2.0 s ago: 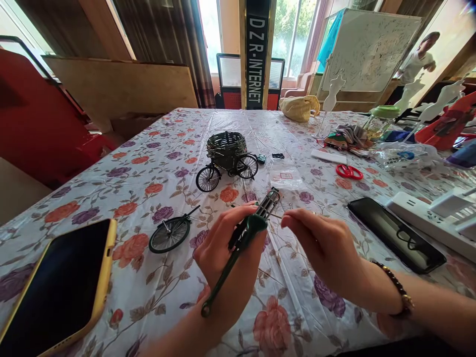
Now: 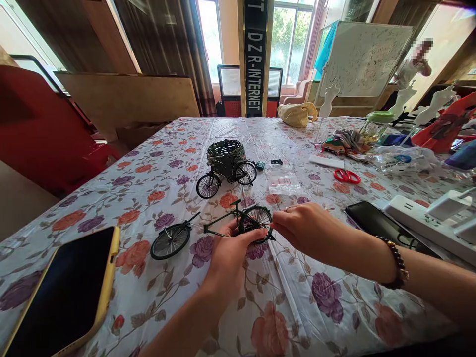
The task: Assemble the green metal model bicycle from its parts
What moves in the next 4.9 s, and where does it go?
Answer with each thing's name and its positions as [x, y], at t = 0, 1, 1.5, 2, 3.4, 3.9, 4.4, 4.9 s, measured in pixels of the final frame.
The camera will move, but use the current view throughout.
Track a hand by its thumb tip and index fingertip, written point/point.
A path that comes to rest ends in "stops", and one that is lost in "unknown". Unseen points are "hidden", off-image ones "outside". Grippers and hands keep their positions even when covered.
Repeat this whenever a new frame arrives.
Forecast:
green model bicycle frame with rear wheel: [242, 220] [241, 219] [248, 227] [246, 223] [248, 235] [251, 231] [249, 227] [247, 232]
small thin metal screwdriver: hidden [278, 221] [272, 224] [270, 225] [273, 223] [272, 224] [268, 223] [268, 223]
left hand: [267, 228]/[258, 218] [266, 226]/[257, 221] [265, 227]/[261, 230] [265, 225]/[258, 230] [262, 229]/[256, 219] [264, 229]/[256, 224] [261, 225]/[255, 219] [260, 225]/[253, 220]
right hand: [279, 224]/[283, 231] [277, 223]/[285, 232] [277, 228]/[279, 242] [284, 234]/[274, 228] [278, 229]/[278, 241] [275, 231]/[285, 250] [279, 230]/[271, 232] [272, 223]/[276, 241]

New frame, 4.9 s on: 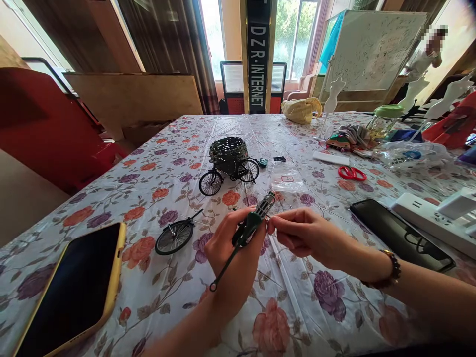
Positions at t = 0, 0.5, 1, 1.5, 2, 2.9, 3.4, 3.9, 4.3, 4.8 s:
green model bicycle frame with rear wheel: [248, 229] [250, 230] [250, 231] [253, 227] [251, 227] [252, 229] [252, 229] [253, 229] [250, 222] [196, 200]
small thin metal screwdriver: [269, 220] hidden hidden hidden [273, 223] [286, 225] hidden hidden hidden [274, 207]
left hand: [261, 223]/[253, 217] [261, 224]/[255, 216] [262, 225]/[255, 217] [263, 224]/[257, 216] [263, 223]/[256, 217] [261, 223]/[257, 216] [262, 222]/[258, 216] [259, 224]/[259, 215] [263, 219]/[258, 215] [226, 201]/[216, 198]
right hand: [273, 220]/[277, 239] [279, 227]/[269, 223] [272, 223]/[277, 241] [277, 223]/[269, 225] [272, 224]/[277, 239] [275, 224]/[271, 227] [271, 222]/[276, 244] [270, 226]/[271, 236] [271, 223]/[269, 230] [274, 210]/[278, 221]

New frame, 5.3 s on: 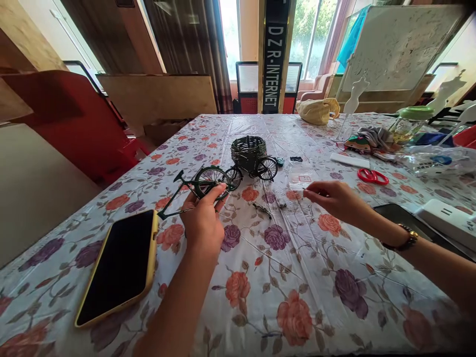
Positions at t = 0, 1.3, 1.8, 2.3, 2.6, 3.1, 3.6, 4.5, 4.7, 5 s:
green model bicycle frame with rear wheel: [197, 187] [212, 191] [214, 191] [219, 195] [222, 196] [244, 199] [248, 195] [255, 203] stops
small thin metal screwdriver: [306, 191] [319, 201] [320, 202] [314, 195] [309, 190] [300, 178] [304, 180] [312, 186] stops
left hand: [226, 186]/[215, 184] [237, 191]/[226, 189] [239, 192]/[229, 190] [245, 195]/[235, 191] [247, 196]/[238, 192] [267, 206]/[259, 198] [273, 201]/[266, 193] [282, 203]/[273, 200] stops
right hand: [303, 196]/[306, 203] [309, 211]/[312, 211] [311, 211]/[313, 213] [314, 212]/[316, 217] [306, 210]/[307, 212] [287, 186]/[282, 182] [294, 182]/[290, 192] [296, 192]/[292, 197] stops

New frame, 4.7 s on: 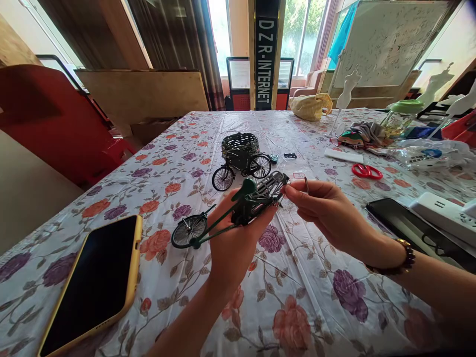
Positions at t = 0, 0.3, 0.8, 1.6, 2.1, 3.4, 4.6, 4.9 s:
green model bicycle frame with rear wheel: [246, 205] [247, 207] [246, 206] [248, 203] [249, 211] [244, 197] [264, 198] [278, 204]
small thin metal screwdriver: [306, 185] [307, 185] [308, 184] [314, 186] [313, 191] [317, 176] [308, 173] [314, 170]
left hand: [277, 206]/[265, 202] [275, 205]/[264, 200] [276, 206]/[266, 191] [284, 209]/[276, 192] [279, 208]/[272, 195] [273, 201]/[265, 182] [282, 223]/[283, 188] [270, 244]/[275, 196]
right hand: [290, 193]/[285, 196] [290, 193]/[285, 197] [292, 191]/[286, 197] [291, 192]/[288, 192] [291, 196]/[288, 199] [296, 182]/[289, 184] [291, 181]/[285, 185] [297, 181]/[292, 186]

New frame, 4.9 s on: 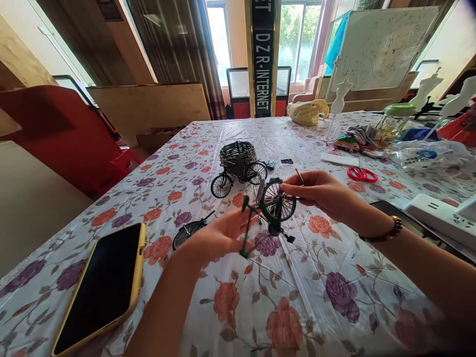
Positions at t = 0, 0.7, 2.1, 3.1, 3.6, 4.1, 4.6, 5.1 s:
green model bicycle frame with rear wheel: [269, 210] [277, 235] [271, 235] [268, 234] [269, 234] [270, 236] [271, 240] [269, 235]
small thin metal screwdriver: [300, 178] [289, 196] [291, 200] [287, 201] [288, 201] [289, 203] [286, 196] [284, 194]
left hand: [261, 248]/[267, 203] [274, 216]/[276, 211] [271, 215]/[274, 213] [270, 217]/[273, 212] [271, 219]/[275, 213] [271, 218]/[274, 212] [267, 214]/[270, 212] [263, 211]/[264, 208]
right hand: [285, 188]/[282, 192] [282, 212]/[279, 216] [277, 213]/[277, 216] [272, 213]/[278, 219] [273, 214]/[279, 219] [276, 218]/[280, 220] [277, 203]/[282, 210] [276, 204]/[275, 206]

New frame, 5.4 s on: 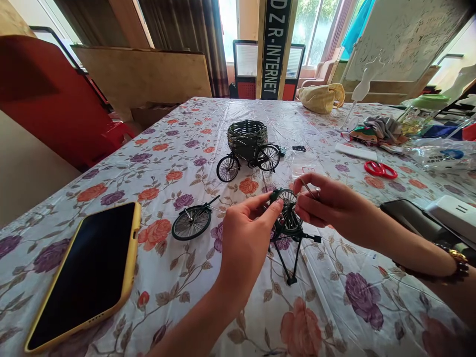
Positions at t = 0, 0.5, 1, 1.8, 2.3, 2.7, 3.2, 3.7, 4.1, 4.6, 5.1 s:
green model bicycle frame with rear wheel: [288, 227] [288, 226] [289, 225] [291, 225] [293, 226] [293, 226] [297, 224] [298, 226] [299, 227] [291, 231] [291, 234]
small thin metal screwdriver: [307, 188] [308, 193] [313, 194] [320, 187] [322, 186] [324, 186] [330, 183] [331, 185] [328, 187] [327, 194] [328, 192]
left hand: [284, 199]/[283, 193] [284, 198]/[278, 190] [286, 198]/[279, 190] [291, 203]/[291, 189] [293, 203]/[292, 191] [292, 205]/[292, 192] [297, 210]/[300, 195] [300, 213]/[303, 201] [301, 209]/[304, 198] [292, 200]/[289, 195] [290, 198]/[291, 202]
right hand: [298, 198]/[295, 197] [300, 205]/[292, 208] [297, 202]/[295, 206] [299, 201]/[299, 205] [301, 200]/[299, 202] [302, 200]/[301, 202] [305, 202]/[306, 206] [305, 202]/[307, 207] [304, 201]/[307, 208] [301, 205]/[297, 208] [302, 207]/[300, 210]

